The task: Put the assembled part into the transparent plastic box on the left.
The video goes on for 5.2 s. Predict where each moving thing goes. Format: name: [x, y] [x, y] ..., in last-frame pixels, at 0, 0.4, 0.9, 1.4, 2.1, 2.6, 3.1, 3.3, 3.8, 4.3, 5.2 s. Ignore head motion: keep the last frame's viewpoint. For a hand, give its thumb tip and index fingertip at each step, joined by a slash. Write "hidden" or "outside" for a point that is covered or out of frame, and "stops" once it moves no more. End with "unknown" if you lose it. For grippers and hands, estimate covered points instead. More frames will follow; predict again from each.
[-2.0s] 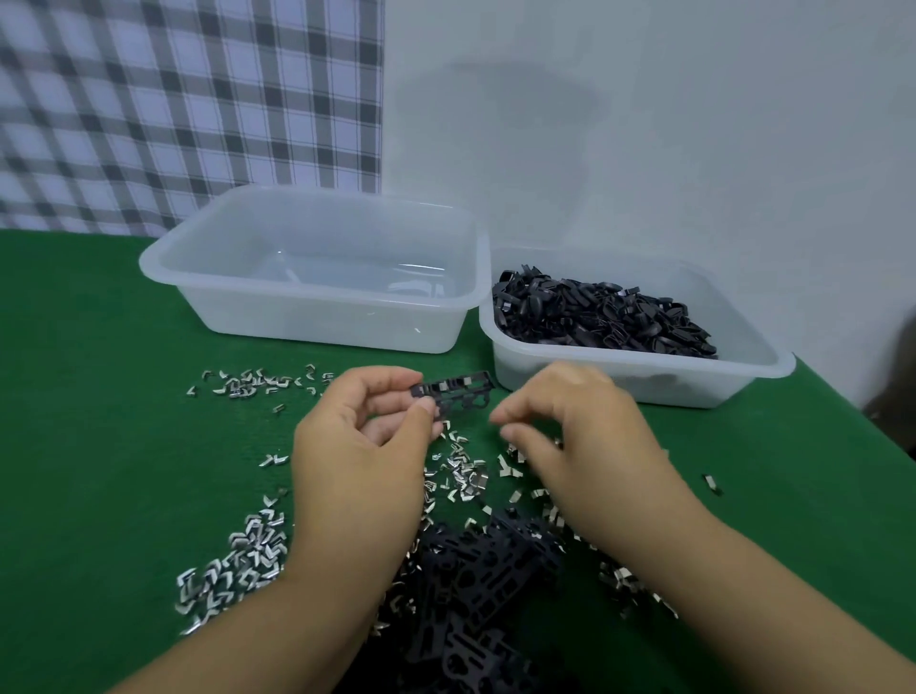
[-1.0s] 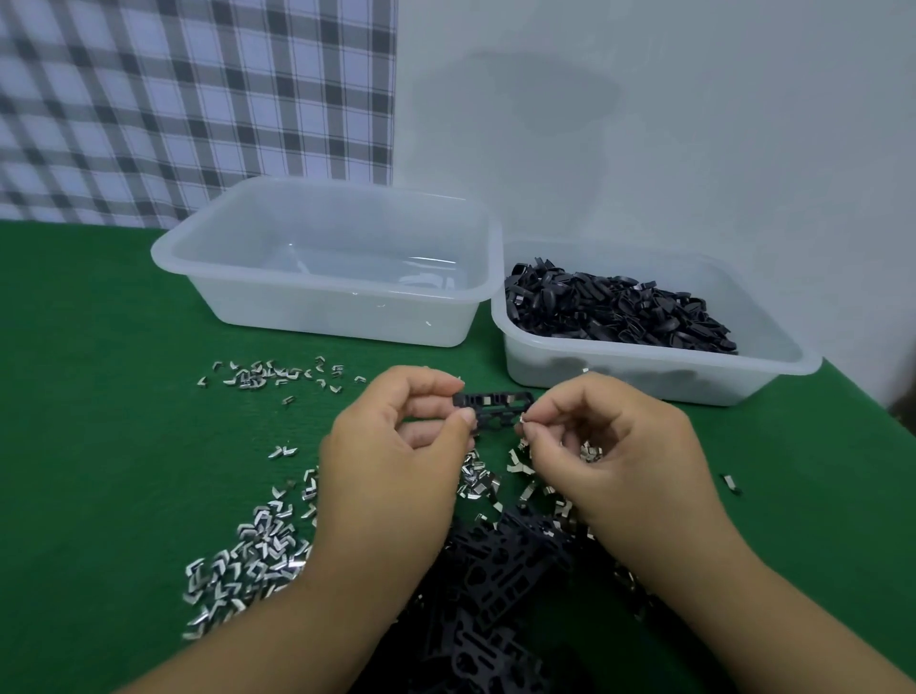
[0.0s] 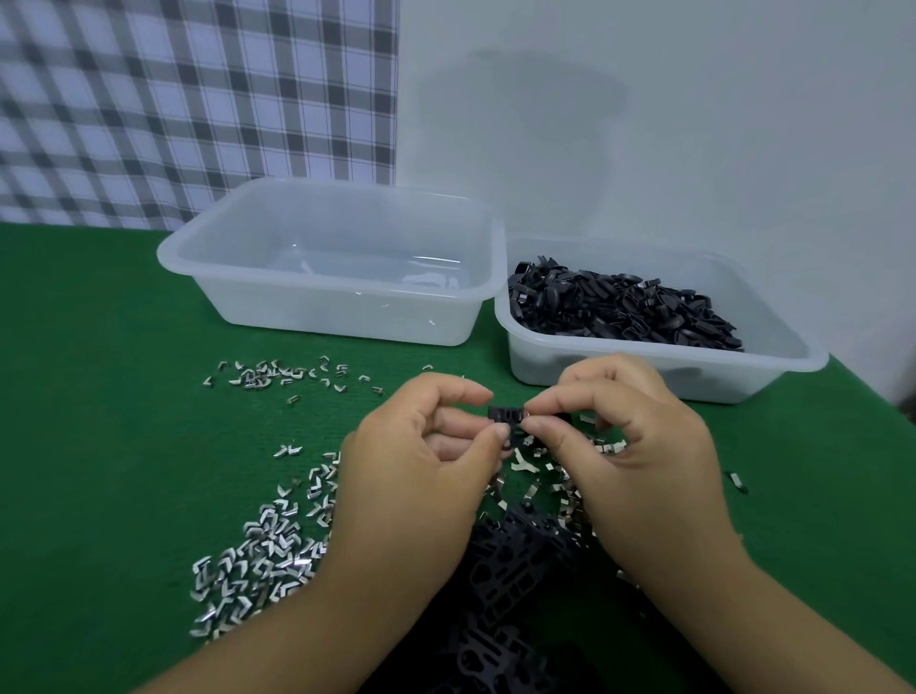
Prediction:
black perforated plastic frame: [512, 419] [515, 420] [511, 426] [514, 421] [520, 428] [514, 426] [511, 432] [496, 417] [458, 378] [473, 390] [513, 426]
left hand: [507, 428]/[504, 404] [519, 435]/[516, 397] [498, 433]/[506, 392] [510, 432]/[508, 401] [512, 431]/[510, 405] [513, 438]/[519, 413] [506, 439]/[522, 417] [488, 419]/[491, 396] [436, 385]/[427, 370] [449, 394]/[441, 373] [501, 428]/[509, 398]
right hand: [521, 418]/[524, 413] [524, 422]/[520, 415] [502, 439]/[502, 416] [515, 423]/[521, 422] [534, 407]/[528, 405] [521, 427]/[517, 418] [515, 433]/[501, 430] [506, 407]/[492, 385] [473, 416]/[463, 416] [517, 421]/[512, 420] [532, 413]/[534, 410]

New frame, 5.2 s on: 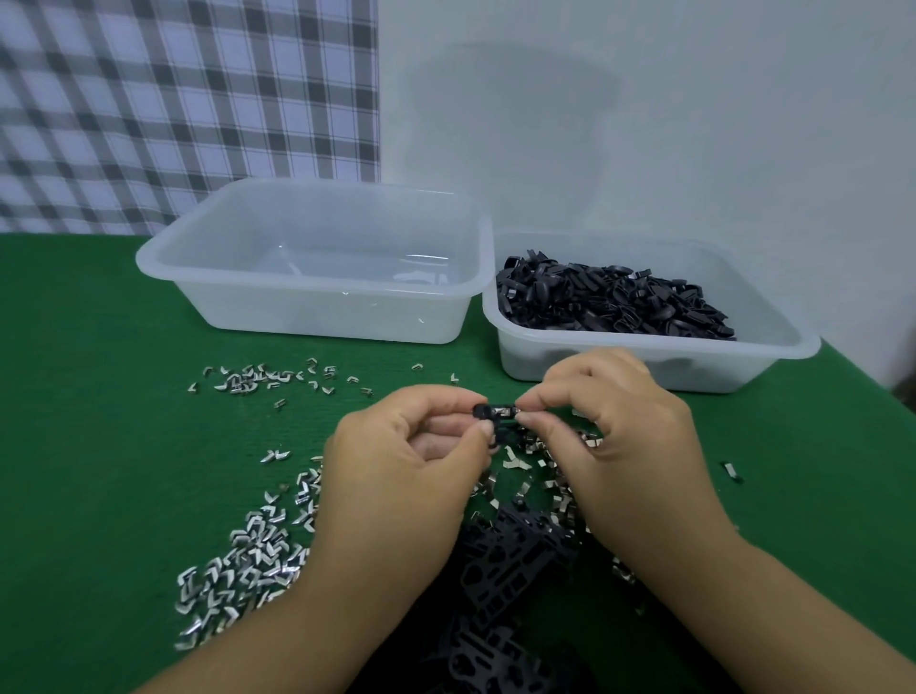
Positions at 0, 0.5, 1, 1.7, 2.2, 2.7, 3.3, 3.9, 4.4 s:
black perforated plastic frame: [502, 424] [500, 423] [495, 422] [487, 404] [482, 402] [483, 401] [483, 401] [491, 414] [499, 423]
small black plastic cap: hidden hidden hidden hidden hidden [570, 263] [543, 407] [546, 408] [541, 416]
left hand: [490, 426]/[496, 395] [491, 429]/[502, 402] [477, 425]/[498, 406] [456, 394]/[467, 391] [447, 384]/[458, 390] [452, 388]/[458, 393] [451, 385]/[459, 390] [465, 396]/[474, 393] [474, 402]/[490, 400]
right hand: [522, 410]/[524, 407] [518, 422]/[519, 415] [503, 426]/[492, 413] [512, 390]/[490, 373] [559, 329]/[551, 322] [575, 250]/[568, 257] [548, 409]/[535, 386] [544, 416]/[553, 371] [539, 422]/[548, 376]

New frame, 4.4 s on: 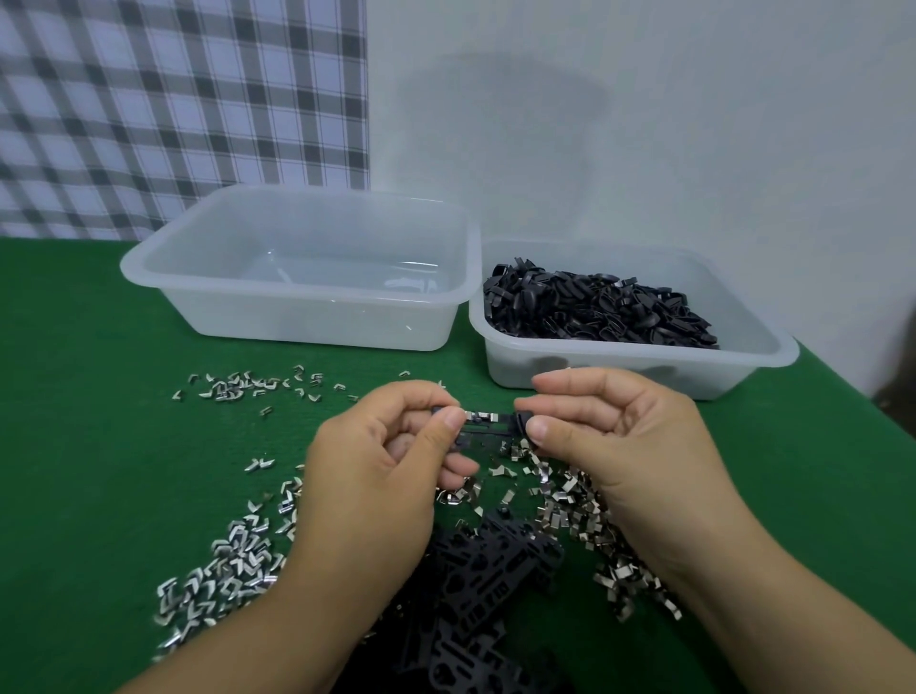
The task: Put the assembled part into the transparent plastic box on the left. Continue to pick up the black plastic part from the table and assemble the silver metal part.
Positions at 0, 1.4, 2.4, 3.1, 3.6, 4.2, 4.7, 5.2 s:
black perforated plastic frame: [482, 431] [410, 210] hidden hidden hidden hidden hidden hidden
black perforated plastic frame: hidden hidden [500, 457] [495, 439] [470, 404] [459, 398] [479, 424] [497, 447]
silver metal contact strip: hidden hidden hidden hidden hidden [494, 475] [529, 414] hidden
left hand: [459, 410]/[474, 408] [431, 396]/[474, 415] [434, 389]/[467, 419] [467, 416]/[478, 410] [450, 404]/[451, 390] [440, 397]/[441, 383] [459, 421]/[481, 398] [495, 439]/[515, 416]
right hand: [523, 430]/[531, 384] [428, 180]/[430, 175] [493, 504]/[485, 487] [532, 413]/[500, 387] [555, 389]/[541, 370] [487, 461]/[488, 470] [533, 423]/[533, 424] [498, 428]/[490, 417]

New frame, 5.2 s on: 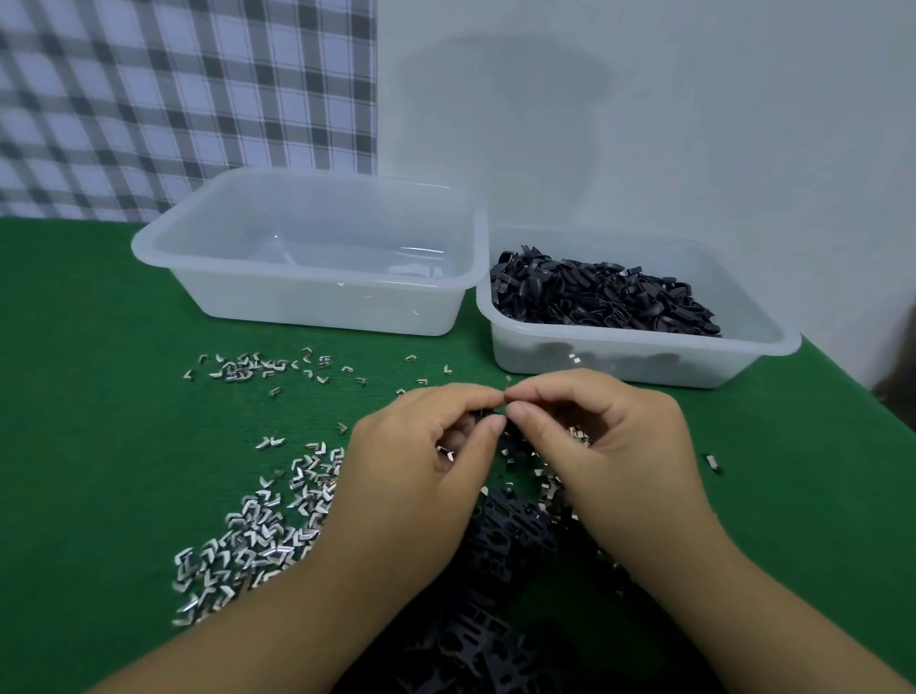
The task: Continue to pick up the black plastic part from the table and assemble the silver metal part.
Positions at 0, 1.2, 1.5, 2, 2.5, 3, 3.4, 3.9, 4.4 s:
black perforated plastic frame: [504, 428] [489, 428] [495, 410] [502, 419] [504, 418] [502, 411] [491, 397] [478, 397] [486, 410]
silver metal contact strip: hidden [515, 396] [503, 404] [501, 406] [501, 407] [492, 395] [485, 385] [468, 386] [473, 399]
left hand: [502, 420]/[522, 398] [467, 407]/[498, 395] [480, 412]/[490, 387] [489, 419]/[499, 403] [492, 422]/[502, 408] [495, 421]/[511, 401] [466, 398]/[479, 378] [455, 395]/[464, 372] [461, 409]/[479, 388]
right hand: [505, 410]/[498, 398] [531, 396]/[533, 398] [520, 408]/[522, 405] [524, 405]/[523, 409] [519, 411]/[521, 411] [510, 409]/[507, 411] [524, 404]/[524, 393] [501, 464]/[492, 470] [528, 409]/[509, 389]

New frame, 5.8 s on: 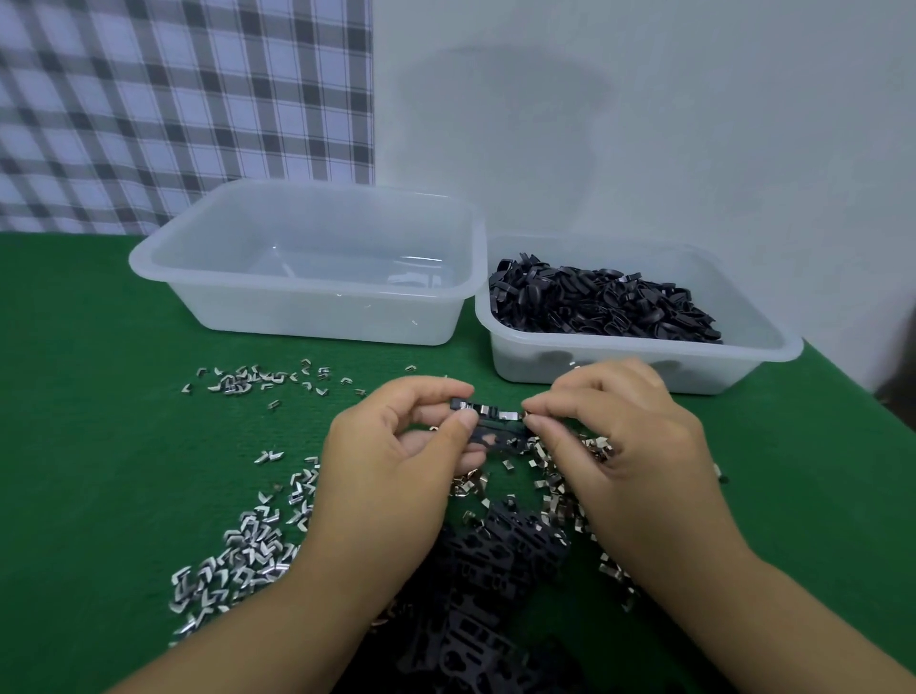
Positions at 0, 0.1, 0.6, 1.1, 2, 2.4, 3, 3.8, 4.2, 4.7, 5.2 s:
black perforated plastic frame: [491, 426] [495, 426] [495, 426] [498, 429] [430, 378] [429, 379] [475, 403] [482, 409] [490, 410] [496, 416] [499, 416]
small bent silver clip: hidden hidden hidden hidden hidden [459, 452] [492, 402] [493, 403] [494, 403] hidden hidden
left hand: [472, 412]/[483, 388] [475, 413]/[486, 398] [478, 413]/[489, 398] [479, 416]/[495, 400] [404, 378]/[408, 350] [402, 378]/[409, 347] [463, 405]/[460, 387] [477, 413]/[471, 404] [483, 417]/[481, 412] [488, 419]/[485, 412] [479, 422]/[488, 403]
right hand: [534, 415]/[529, 407] [536, 413]/[533, 403] [530, 421]/[525, 410] [520, 422]/[515, 413] [493, 407]/[472, 399] [447, 447]/[442, 450] [494, 409]/[484, 394] [505, 400]/[498, 401] [502, 402]/[495, 400] [502, 399]/[502, 399] [486, 424]/[484, 406]

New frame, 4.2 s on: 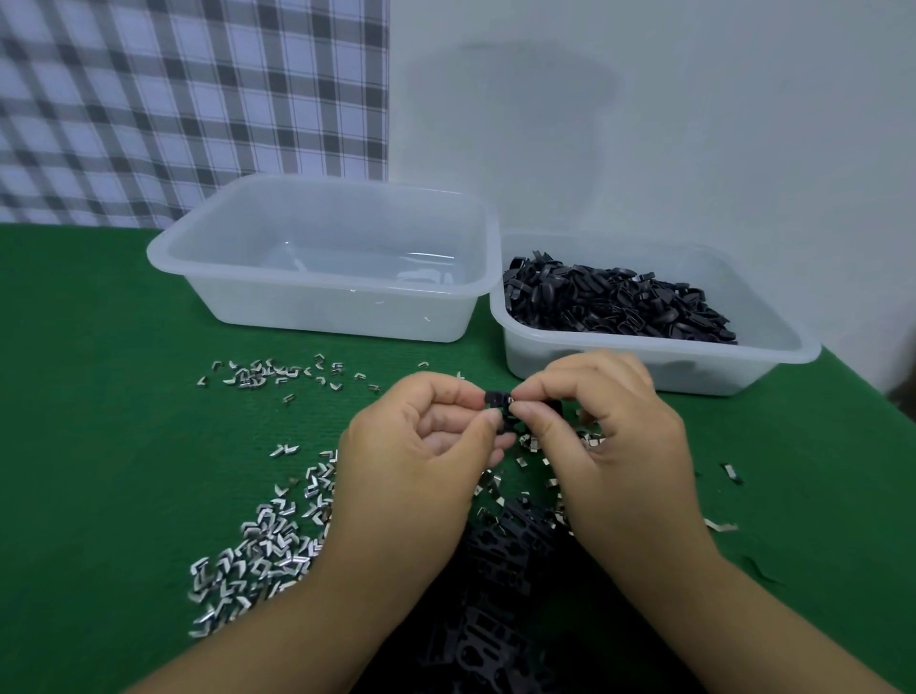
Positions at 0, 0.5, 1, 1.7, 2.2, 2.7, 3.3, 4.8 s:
black perforated plastic frame: [507, 408] [513, 414] [515, 414] [500, 409] [425, 362] [429, 361] [473, 383] [510, 411]
small bent silver clip: hidden hidden hidden hidden hidden [455, 421] [521, 405] [520, 401]
left hand: [499, 415]/[498, 409] [505, 416]/[503, 409] [495, 420]/[506, 400] [490, 415]/[499, 409] [392, 365]/[407, 334] [400, 364]/[407, 336] [443, 382]/[456, 356] [493, 412]/[501, 388]
right hand: [519, 399]/[512, 398] [519, 397]/[519, 397] [502, 421]/[501, 403] [499, 406]/[489, 394] [466, 430]/[445, 414] [455, 425]/[448, 430] [515, 419]/[518, 413] [522, 408]/[526, 401]

